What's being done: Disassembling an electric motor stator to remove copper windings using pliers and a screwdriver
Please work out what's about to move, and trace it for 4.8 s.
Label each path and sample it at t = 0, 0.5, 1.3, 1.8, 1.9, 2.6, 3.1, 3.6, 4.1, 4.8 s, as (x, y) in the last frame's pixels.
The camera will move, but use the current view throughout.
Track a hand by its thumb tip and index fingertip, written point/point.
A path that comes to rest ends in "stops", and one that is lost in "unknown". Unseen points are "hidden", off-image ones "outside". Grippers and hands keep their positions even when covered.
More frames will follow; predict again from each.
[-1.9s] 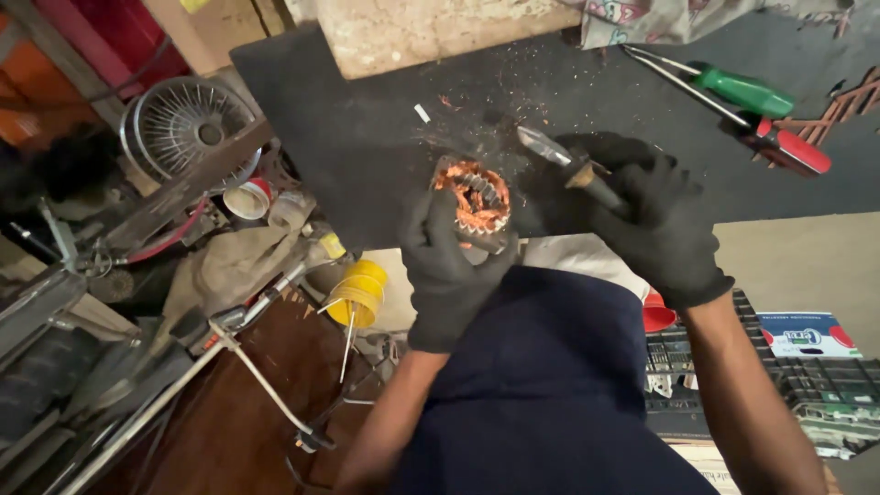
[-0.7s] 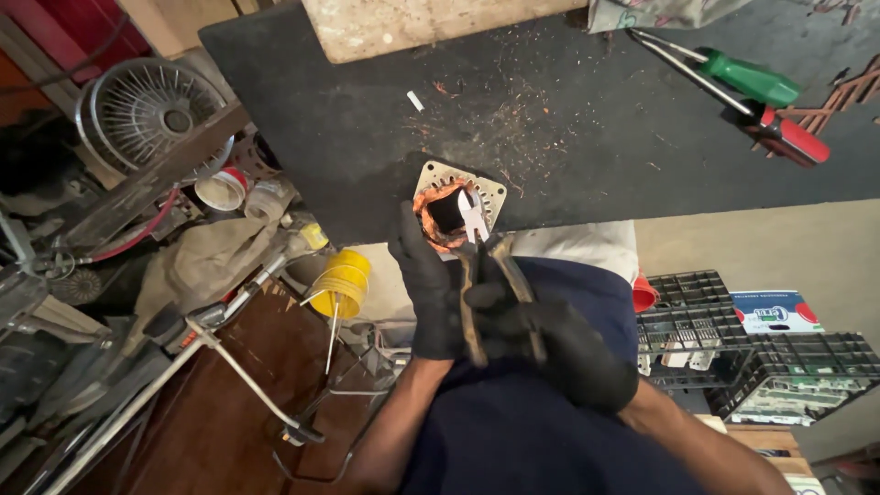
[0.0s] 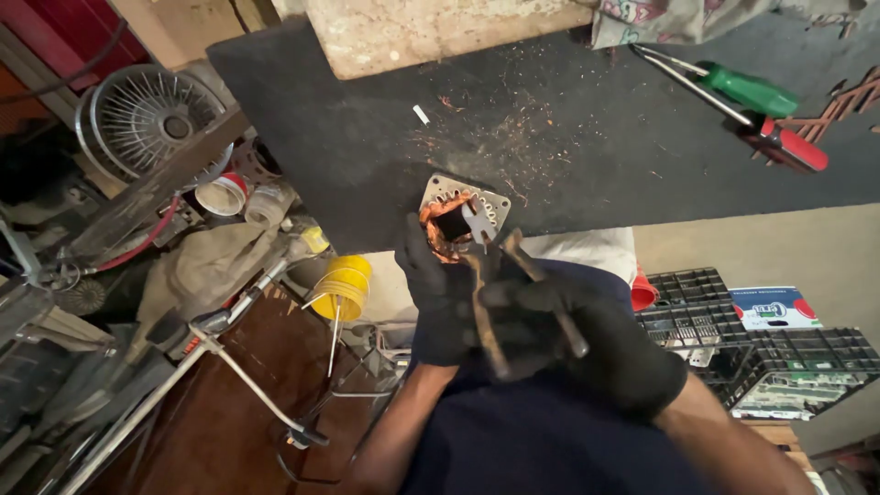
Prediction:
motor stator with copper windings: (461, 220) (464, 222) (461, 220) (458, 219) (458, 221) (465, 219) (459, 215) (454, 219) (434, 223) (436, 225)
pliers with black and yellow handles: (502, 275) (497, 272) (490, 278) (493, 258) (490, 262) (500, 279) (487, 275) (490, 259) (470, 254) (442, 211)
left hand: (475, 246)/(410, 220) (463, 263)/(424, 219) (480, 227)/(407, 211) (497, 244)/(428, 219) (501, 231)/(437, 221) (497, 228)/(442, 202) (474, 239)/(426, 206) (469, 236)/(426, 198) (484, 252)/(409, 216) (476, 259)/(399, 223)
right hand: (505, 298)/(487, 293) (506, 282)/(480, 285) (477, 306)/(472, 317) (485, 286)/(499, 268) (483, 288)/(501, 271) (507, 328)/(497, 331) (498, 345)/(469, 295) (463, 310)/(496, 255) (475, 234)/(515, 242) (426, 196)/(450, 198)

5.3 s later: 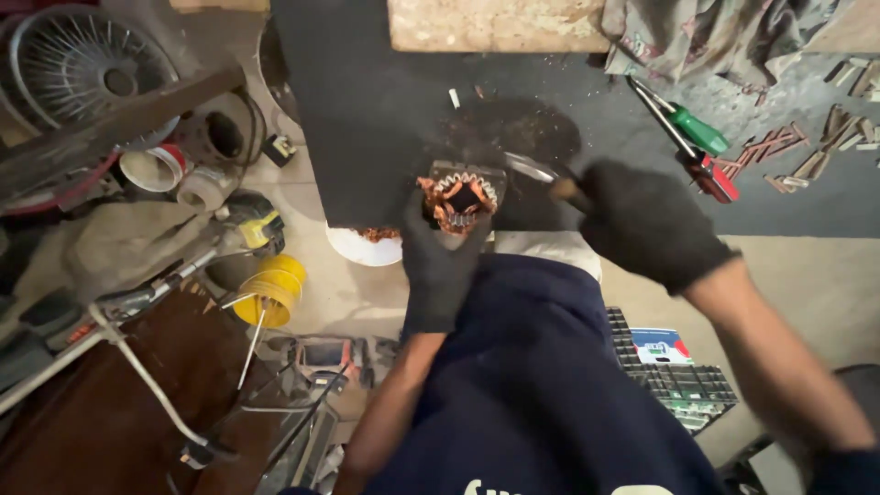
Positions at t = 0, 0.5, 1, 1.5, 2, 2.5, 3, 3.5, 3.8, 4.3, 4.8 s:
motor stator with copper windings: (463, 197) (467, 178) (464, 176) (468, 174) (468, 171) (464, 175) (467, 171) (479, 164) (473, 166) stops
pliers with black and yellow handles: (564, 188) (604, 198) (555, 212) (548, 206) (555, 204) (547, 208) (557, 194) (548, 196) (542, 198) stops
left hand: (488, 218)/(420, 185) (465, 197)/(467, 184) (423, 196)/(434, 156) (436, 170)/(452, 131) (437, 174)/(449, 151) (419, 180)/(432, 165) (439, 136)/(441, 119) (448, 133)/(456, 111) (446, 137)/(454, 118) (441, 134)/(455, 124) (435, 135)/(449, 125)
right hand: (588, 222)/(598, 193) (611, 236)/(607, 214) (592, 243)/(556, 205) (580, 238)/(552, 206) (583, 237)/(563, 215) (569, 248)/(551, 214) (586, 218)/(554, 187) (573, 211)/(549, 195) (563, 219)/(546, 195) (546, 211)/(551, 179) (540, 210)/(550, 177)

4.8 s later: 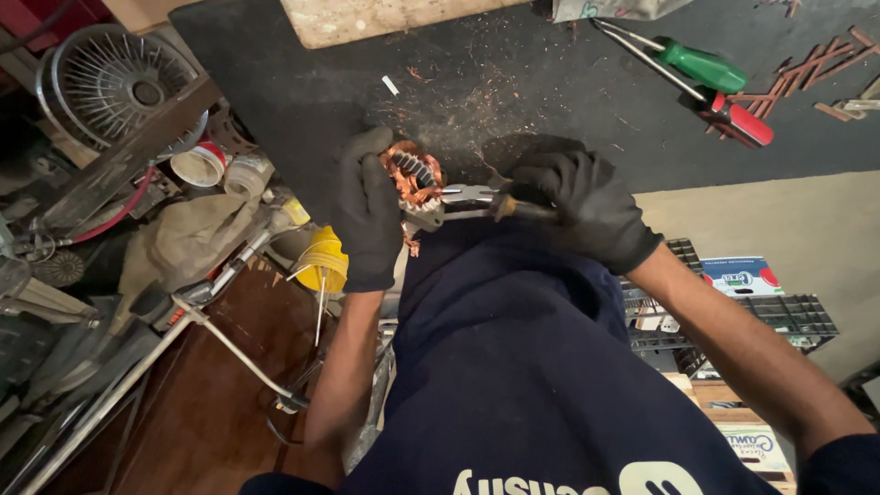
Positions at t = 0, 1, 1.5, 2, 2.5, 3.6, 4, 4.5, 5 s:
motor stator with copper windings: (414, 184) (406, 186) (406, 187) (400, 180) (405, 167) (404, 185) (414, 178) stops
pliers with black and yellow handles: (505, 202) (506, 198) (507, 200) (498, 194) (521, 182) (511, 197) (508, 195) (509, 195) (505, 234)
left hand: (369, 158)/(385, 142) (418, 233)/(366, 140) (425, 241)/(365, 138) (428, 226)/(371, 111) (439, 215)/(374, 119) (361, 200)/(343, 145) (363, 113)/(367, 94) (346, 114)/(375, 106) (352, 122)/(379, 110)
right hand: (506, 210)/(514, 173) (513, 203)/(526, 177) (515, 200)/(517, 177) (504, 190)/(521, 176) (521, 191)/(524, 162) (523, 219)/(511, 171) (514, 226)/(508, 165) (515, 219)/(499, 164) (500, 249)/(515, 267)

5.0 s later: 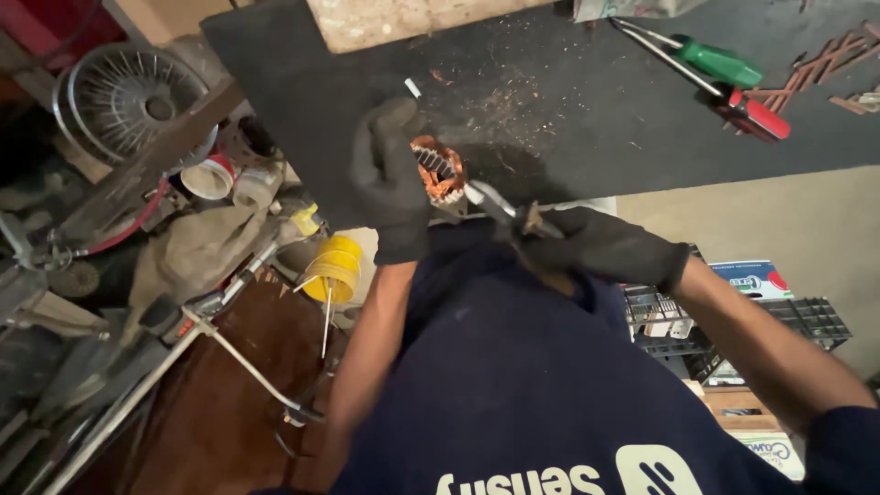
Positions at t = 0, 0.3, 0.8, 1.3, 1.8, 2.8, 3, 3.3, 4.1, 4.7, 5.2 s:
motor stator with copper windings: (436, 173) (432, 172) (433, 176) (435, 172) (442, 176) (441, 173) (451, 174) (456, 177) (449, 180) (446, 182) (430, 178)
pliers with black and yellow handles: (525, 227) (508, 227) (508, 224) (502, 229) (506, 229) (504, 251) (501, 241) (572, 230) (545, 254) (530, 231) (502, 228)
left hand: (379, 119)/(403, 107) (382, 115)/(407, 105) (390, 124)/(413, 110) (395, 120)/(406, 116) (390, 119)/(411, 132) (358, 127)/(407, 135) (353, 122)/(407, 129) (360, 120)/(409, 128) (370, 142)/(424, 168) (368, 146)/(414, 156) (357, 136)/(408, 149)
right hand: (522, 242)/(535, 260) (509, 244)/(517, 255) (498, 237)/(536, 255) (483, 231)/(513, 271) (493, 236)/(490, 241) (492, 237)/(487, 262) (503, 215)/(484, 265) (556, 221)/(533, 232) (553, 281)/(543, 250) (539, 268)/(516, 251) (514, 268)/(502, 267)

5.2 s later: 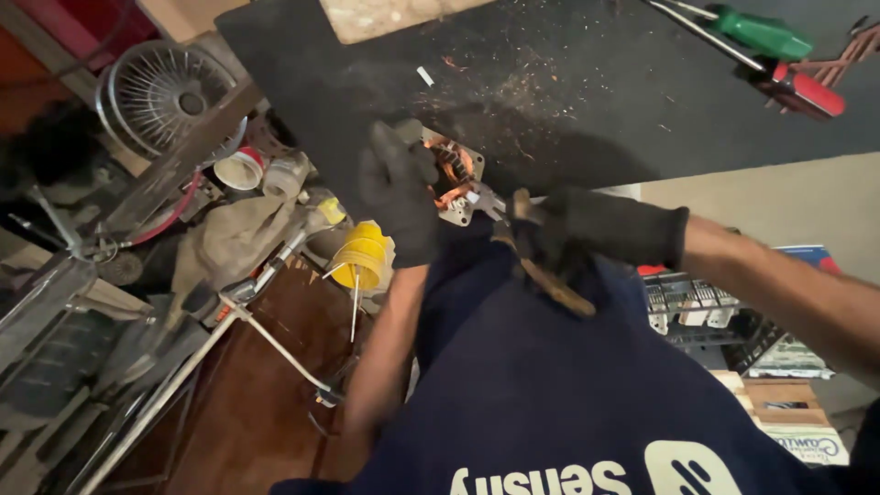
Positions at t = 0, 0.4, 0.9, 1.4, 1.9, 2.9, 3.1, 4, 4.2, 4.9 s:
motor stator with copper windings: (447, 175) (453, 168) (462, 165) (460, 165) (473, 158) (471, 188) (472, 194) (471, 191) (470, 195) (480, 189)
pliers with black and yellow handles: (517, 227) (529, 217) (529, 206) (517, 197) (539, 153) (518, 313) (516, 286) (509, 303) (513, 292) (533, 272)
left hand: (374, 133)/(425, 146) (391, 111)/(446, 143) (410, 93)/(442, 104) (393, 93)/(423, 98) (395, 89)/(421, 96) (401, 108)/(436, 98) (418, 105)/(445, 94) (407, 101)/(435, 74) (404, 120)/(427, 91) (391, 112)/(413, 93)
right hand: (528, 268)/(517, 267) (556, 245)/(518, 219) (530, 233)/(522, 243) (520, 220)/(521, 178) (549, 146)/(576, 112) (521, 277)/(523, 201) (525, 262)/(524, 193) (538, 281)/(533, 258) (517, 265)/(532, 229) (538, 225)/(545, 200)

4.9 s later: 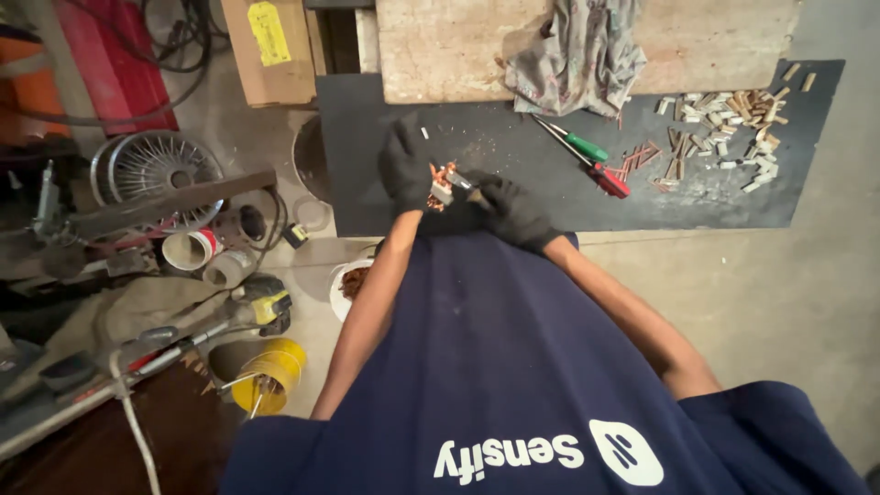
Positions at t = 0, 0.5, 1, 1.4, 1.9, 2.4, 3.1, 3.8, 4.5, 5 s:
motor stator with copper windings: (441, 187) (433, 182) (424, 189) (428, 191) (437, 189) (436, 184) (424, 180) stops
pliers with black and yellow handles: (478, 197) (513, 176) (508, 181) (508, 181) (512, 182) (516, 175) (499, 208) (472, 207) stops
left hand: (403, 120)/(414, 122) (440, 183)/(423, 183) (432, 199)/(438, 202) (429, 210)/(434, 211) (452, 204)/(448, 206) (433, 204)/(426, 210) (407, 173)/(414, 166) (414, 161)/(417, 161) stops
right hand: (477, 210)/(481, 200) (509, 189)/(515, 171) (437, 214)/(430, 172) (436, 219)/(450, 187) (506, 190)/(527, 167) (524, 203)/(514, 173) (513, 221)/(505, 190) (488, 210)/(468, 195) (493, 209)/(476, 196) (476, 203)/(479, 174)

